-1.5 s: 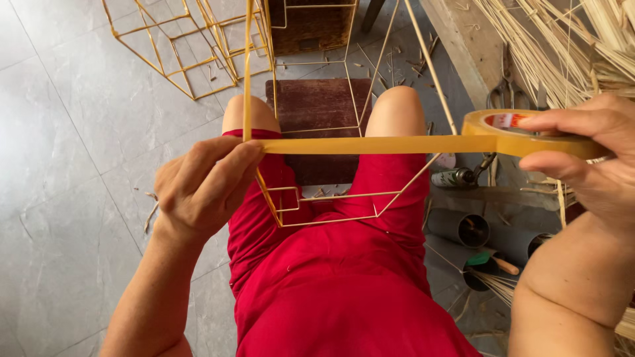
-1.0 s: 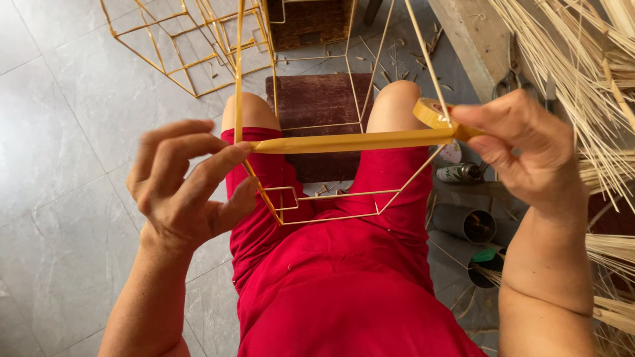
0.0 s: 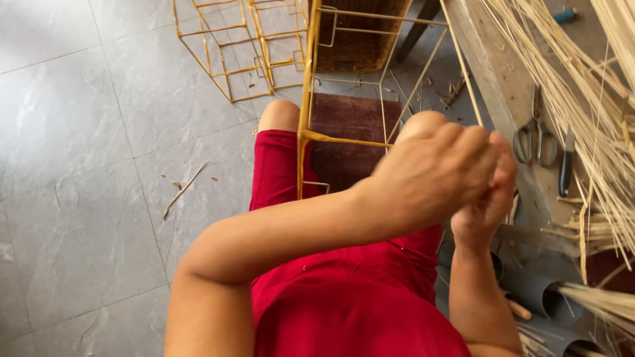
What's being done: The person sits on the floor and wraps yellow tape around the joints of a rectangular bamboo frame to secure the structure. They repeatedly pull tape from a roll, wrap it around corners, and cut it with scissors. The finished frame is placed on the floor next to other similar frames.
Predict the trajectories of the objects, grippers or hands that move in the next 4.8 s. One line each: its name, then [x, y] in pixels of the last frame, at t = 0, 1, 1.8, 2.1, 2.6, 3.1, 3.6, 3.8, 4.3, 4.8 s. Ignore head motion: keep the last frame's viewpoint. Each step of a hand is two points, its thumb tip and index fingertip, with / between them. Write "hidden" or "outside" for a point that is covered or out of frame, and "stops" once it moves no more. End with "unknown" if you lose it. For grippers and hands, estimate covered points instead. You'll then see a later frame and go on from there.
rectangular basket frame: [382, 104] [354, 120] [347, 124] [347, 116] [341, 123] [350, 125] stops
yellow tape roll: [420, 160] [353, 162] [316, 153] [277, 128] [424, 144] [511, 134] [488, 129] [463, 134] [465, 129] [465, 129]
left hand: [474, 177]/[475, 156] [299, 149]/[316, 174] [277, 171]/[260, 166] [287, 164]/[265, 157] [263, 168]/[257, 164] [256, 166]/[245, 167] [254, 171]/[247, 166] [269, 164]/[260, 159] [335, 160]/[342, 137] [336, 160]/[331, 147]
right hand: [469, 184]/[496, 145] [372, 172]/[381, 160] [333, 163]/[337, 141] [292, 142]/[298, 107] [458, 147]/[443, 116] [502, 156]/[518, 141] [483, 150]/[496, 135] [489, 146]/[488, 134] [366, 146]/[360, 134] [392, 140]/[380, 128]

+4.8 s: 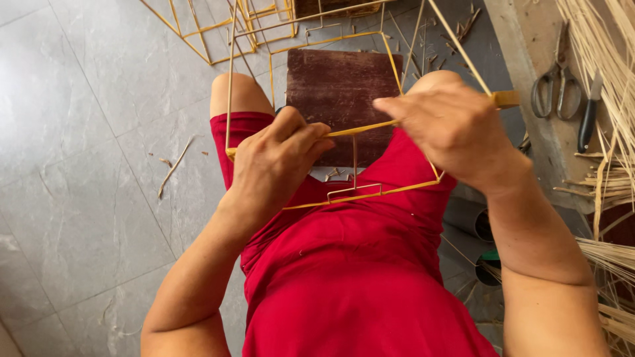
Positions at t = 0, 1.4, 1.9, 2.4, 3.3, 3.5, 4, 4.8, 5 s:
rectangular basket frame: [347, 94] [345, 105] [335, 148] [374, 120] [340, 122] [339, 116] [353, 100] [353, 103] [356, 108]
yellow tape roll: [499, 100] [494, 101] [415, 249] [306, 118] [222, 201] [327, 187] [590, 203] [600, 168] [601, 173]
left hand: [332, 143]/[325, 129] [484, 148]/[475, 121] [430, 290]/[381, 270] [252, 112]/[250, 103] [205, 151]/[212, 127] [206, 149]/[210, 129] [180, 145]/[185, 139] [198, 149]/[190, 136] [193, 148]/[188, 144]
right hand: [397, 114]/[382, 101] [476, 62]/[475, 35] [420, 129]/[432, 126] [324, 103]/[354, 101] [288, 235]/[289, 178] [398, 249]/[373, 176] [551, 209]/[540, 181] [578, 183]/[564, 165] [624, 200]/[605, 177]

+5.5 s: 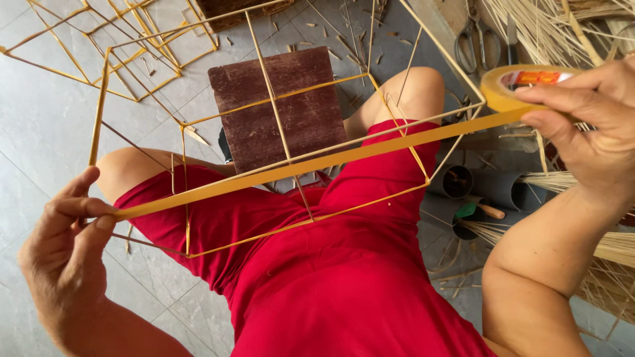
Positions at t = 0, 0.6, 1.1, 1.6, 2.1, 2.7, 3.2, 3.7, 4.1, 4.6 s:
rectangular basket frame: [283, 124] [283, 122] [282, 119] [282, 115] [281, 122] [286, 115] [293, 110] [294, 164] [309, 143] [269, 163]
yellow tape roll: [536, 91] [468, 84] [438, 105] [438, 105] [438, 105] [461, 91] [479, 119] [519, 180] [484, 186] [249, 308]
left hand: [104, 217]/[107, 215] [106, 213]/[114, 205] [196, 176]/[184, 166] [252, 151]/[229, 155] [194, 175]/[181, 162] [435, 108]/[450, 79] [466, 93]/[458, 82] [500, 186]/[489, 155] [416, 251]/[387, 226] [225, 261]/[222, 245]
right hand: [513, 114]/[523, 88] [488, 98]/[489, 78] [341, 134]/[331, 120] [329, 125]/[334, 123] [389, 133]/[383, 111] [453, 98]/[455, 70] [465, 99]/[465, 84] [483, 122]/[477, 93] [474, 149]/[495, 122] [285, 241]/[307, 228]

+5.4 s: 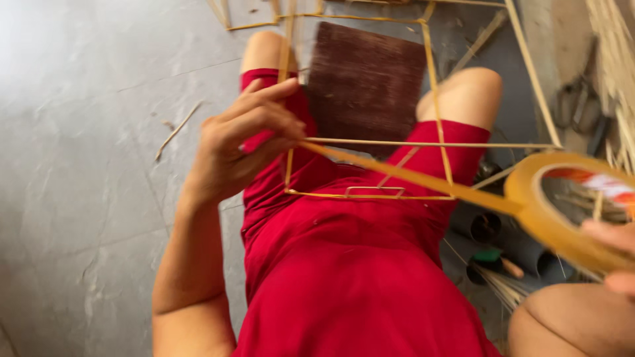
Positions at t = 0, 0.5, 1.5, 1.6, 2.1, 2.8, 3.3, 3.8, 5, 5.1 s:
rectangular basket frame: [402, 99] [410, 96] [414, 92] [417, 91] [414, 93] [416, 75] [404, 78] [392, 81] [494, 93] [466, 85]
yellow tape roll: [580, 210] [625, 165] [579, 158] [579, 158] [579, 158] [579, 158] [562, 161] [523, 153] [409, 101] [357, 83]
left hand: [295, 140]/[293, 133] [286, 130]/[287, 133] [332, 136]/[325, 131] [356, 134]/[346, 131] [398, 150]/[384, 146] [447, 154]/[479, 128] [523, 155]/[535, 138] [512, 151]/[506, 138] [333, 105]/[332, 90] [290, 70]/[289, 57]
right hand: [571, 269]/[567, 215] [564, 182]/[608, 166] [473, 144]/[476, 132] [441, 145]/[442, 135] [433, 151]/[432, 134] [457, 141]/[469, 108] [563, 170]/[610, 144] [512, 159]/[514, 151] [405, 83]/[431, 77] [361, 83]/[390, 70]

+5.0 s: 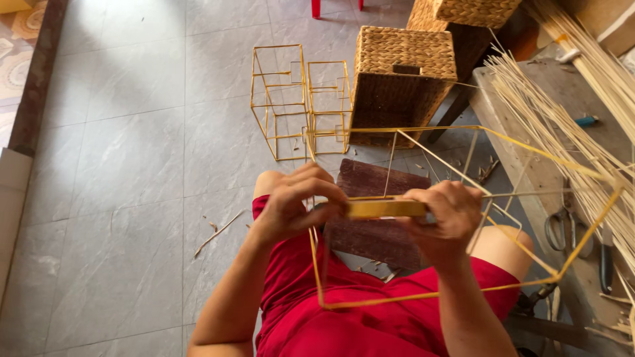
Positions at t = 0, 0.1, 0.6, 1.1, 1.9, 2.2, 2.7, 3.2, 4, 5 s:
rectangular basket frame: [446, 208] [429, 203] [408, 212] [383, 192] [387, 206] [394, 201] [393, 200] [392, 195] [394, 198] [398, 200]
yellow tape roll: [387, 209] [353, 197] [315, 212] [350, 229] [584, 240] [567, 227] [536, 223] [542, 229] stops
left hand: [339, 210]/[338, 200] [313, 187]/[313, 180] [281, 209]/[284, 200] [285, 203]/[286, 198] [260, 193]/[259, 192] [248, 195]/[253, 196] [255, 191]/[265, 190] [269, 187]/[282, 189] [404, 216]/[387, 214] [348, 209]/[313, 213]
right hand: [389, 200]/[406, 197] [360, 198]/[379, 191] [336, 225]/[333, 201] [373, 288]/[369, 236] [570, 249]/[587, 239] [559, 237]/[569, 227] [566, 233]/[564, 227] [419, 216]/[419, 208] [415, 217]/[416, 212] [442, 217]/[457, 218]

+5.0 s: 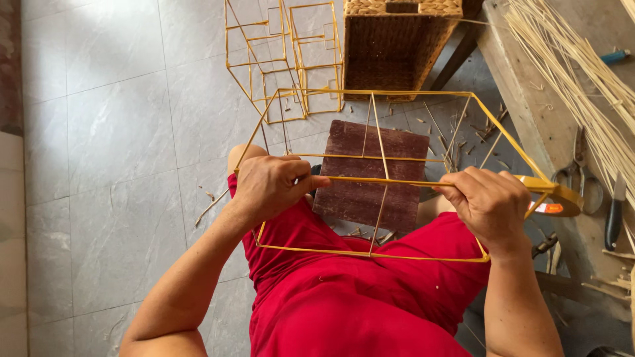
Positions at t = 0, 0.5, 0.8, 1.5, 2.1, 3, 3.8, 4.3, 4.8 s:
rectangular basket frame: [382, 169] [368, 168] [373, 162] [379, 169] [376, 162] [376, 158] [377, 157] [374, 158] [375, 166]
yellow tape roll: [546, 196] [546, 196] [546, 196] [556, 180] [522, 179] [578, 189] [605, 204] [586, 132] [557, 29]
metal scissors: [577, 174] [577, 174] [577, 174] [577, 174] [577, 174] [575, 276] [529, 244] [592, 214] [574, 157]
left hand: [326, 181]/[290, 187] [412, 179]/[437, 149] [492, 188]/[491, 177] [529, 187]/[513, 192] [538, 179]/[530, 168] [545, 196]/[556, 184] [555, 200]/[570, 191] unknown
right hand: [432, 184]/[448, 184] [444, 183]/[448, 158] [489, 187]/[512, 170] [558, 223]/[560, 219] [559, 183]/[586, 167] [558, 295]/[555, 258] [495, 255]/[521, 220] [545, 212]/[575, 203] [538, 160]/[555, 152]

